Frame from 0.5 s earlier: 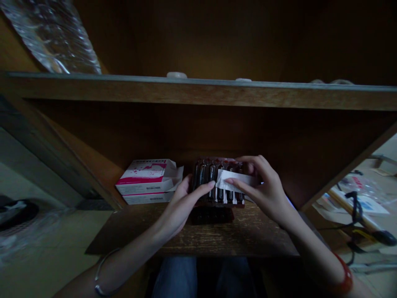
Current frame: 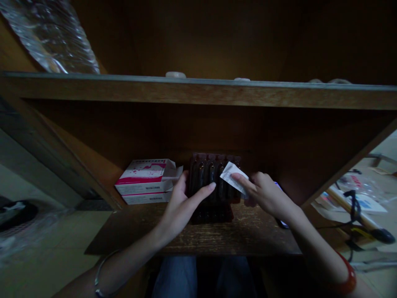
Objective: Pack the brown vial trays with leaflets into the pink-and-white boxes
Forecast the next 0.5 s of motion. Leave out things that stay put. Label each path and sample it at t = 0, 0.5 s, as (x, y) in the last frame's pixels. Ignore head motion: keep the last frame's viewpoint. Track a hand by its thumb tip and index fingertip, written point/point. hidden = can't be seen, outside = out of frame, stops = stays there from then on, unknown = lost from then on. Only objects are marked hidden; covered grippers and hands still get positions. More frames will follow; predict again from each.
right hand: (232, 176)/(237, 192) (233, 171)/(237, 158)

